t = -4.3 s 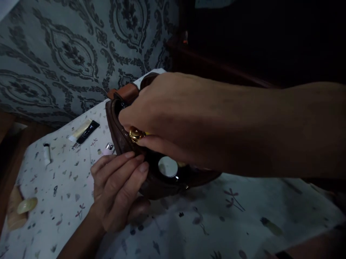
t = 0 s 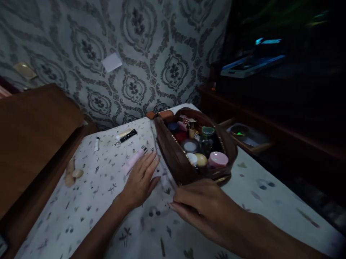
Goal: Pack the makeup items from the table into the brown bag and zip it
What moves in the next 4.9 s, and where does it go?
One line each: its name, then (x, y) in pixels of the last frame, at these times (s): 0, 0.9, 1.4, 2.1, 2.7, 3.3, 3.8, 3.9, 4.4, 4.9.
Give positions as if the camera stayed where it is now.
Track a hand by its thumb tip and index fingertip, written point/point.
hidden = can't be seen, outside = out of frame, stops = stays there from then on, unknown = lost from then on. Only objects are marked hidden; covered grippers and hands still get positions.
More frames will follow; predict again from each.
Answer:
small cream-colored jar: (77, 173) (87, 172) (93, 172) (103, 177) (121, 184) (131, 187) (133, 187) (133, 187) (132, 189) (129, 188)
left hand: (156, 175)/(160, 158) (85, 172)/(81, 168) (99, 171)/(98, 166) (104, 170)/(108, 164) (131, 188)/(127, 165) (136, 195)/(135, 171) (135, 189)/(137, 176) (135, 190)/(137, 177) (134, 186)/(137, 181) (133, 187)/(136, 177)
right hand: (172, 199)/(183, 215) (138, 180)/(139, 178) (138, 183)/(139, 183) (137, 181)/(133, 179) (135, 184)/(130, 178) (134, 191)/(135, 179) (140, 188)/(137, 179) (140, 189)/(137, 180) (139, 190)/(137, 183) (133, 192)/(135, 182)

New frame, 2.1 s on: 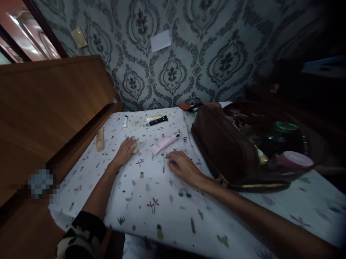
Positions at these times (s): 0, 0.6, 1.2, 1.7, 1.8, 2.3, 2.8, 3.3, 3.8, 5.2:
small cream-colored jar: (135, 150) (159, 159) (171, 164) (172, 164) (172, 164) (172, 165) (172, 164) (174, 162) (189, 162) (251, 120)
left hand: (135, 144)/(136, 141) (163, 167)/(160, 145) (168, 174)/(171, 152) (169, 169)/(171, 158) (170, 169)/(171, 159) (170, 165)/(170, 162) (169, 165)/(170, 158) (173, 168)/(174, 152) (183, 164)/(190, 148) (238, 162)/(269, 142)
right hand: (170, 162)/(165, 159) (167, 165)/(161, 158) (166, 170)/(167, 160) (172, 170)/(170, 160) (171, 170)/(170, 161) (171, 171)/(171, 164) (171, 169)/(170, 162) (178, 163)/(171, 161) (195, 158)/(177, 162) (249, 125)/(249, 126)

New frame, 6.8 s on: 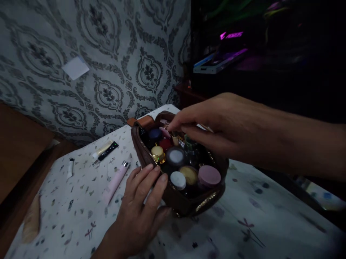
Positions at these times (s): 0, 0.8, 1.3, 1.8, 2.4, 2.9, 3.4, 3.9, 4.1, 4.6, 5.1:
pink tube with silver cap: (116, 182) (116, 182) (116, 179) (113, 181) (115, 179) (123, 195) (128, 192) (120, 196) (123, 192) (117, 206) (121, 218)
left hand: (164, 201)/(168, 176) (136, 201)/(131, 177) (113, 189)/(111, 183) (104, 188)/(104, 186) (109, 189)/(109, 183) (119, 204)/(125, 194) (131, 184)/(135, 167) (125, 169)/(121, 164) (122, 162)/(117, 166) (102, 173)/(98, 181) (100, 193)/(106, 205)

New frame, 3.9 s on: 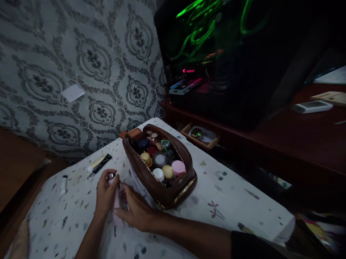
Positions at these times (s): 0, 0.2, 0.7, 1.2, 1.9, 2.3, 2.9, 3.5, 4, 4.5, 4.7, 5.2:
pink tube with silver cap: (116, 199) (118, 194) (112, 205) (115, 216) (117, 225) (117, 209) (120, 198) (123, 193) (121, 189) (114, 191) (115, 187) (126, 186)
left hand: (119, 175)/(116, 171) (117, 167)/(112, 172) (100, 176)/(97, 185) (101, 186)/(105, 196) (93, 201)/(96, 224) (93, 182)/(99, 192) (101, 175)/(106, 178) (123, 182)/(124, 177) (108, 174)/(126, 178) (111, 184)/(120, 192) (123, 191)/(118, 193) (130, 190)/(139, 179)
right hand: (115, 214)/(118, 186) (114, 215)/(117, 200) (108, 218)/(112, 221) (112, 234)/(112, 226) (114, 240)/(113, 228) (119, 219)/(115, 208) (116, 213)/(118, 199) (123, 193)/(125, 183) (120, 194)/(119, 187) (105, 216)/(109, 202) (106, 217)/(109, 205) (113, 206)/(116, 203)

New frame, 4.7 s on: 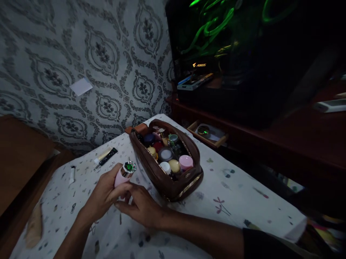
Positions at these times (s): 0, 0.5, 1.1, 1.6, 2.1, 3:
pink tube with silver cap: (122, 178) (135, 177) (143, 152) (155, 150) (150, 147) (156, 146)
left hand: (132, 181)/(126, 183) (139, 180)/(147, 170) (138, 152)/(153, 148) (154, 145)/(161, 153) (154, 149)/(160, 154) (149, 141)/(161, 149)
right hand: (114, 205)/(116, 194) (120, 195)/(123, 192) (121, 199)/(120, 175) (125, 199)/(116, 190) (123, 208)/(114, 207) (126, 215)/(117, 211)

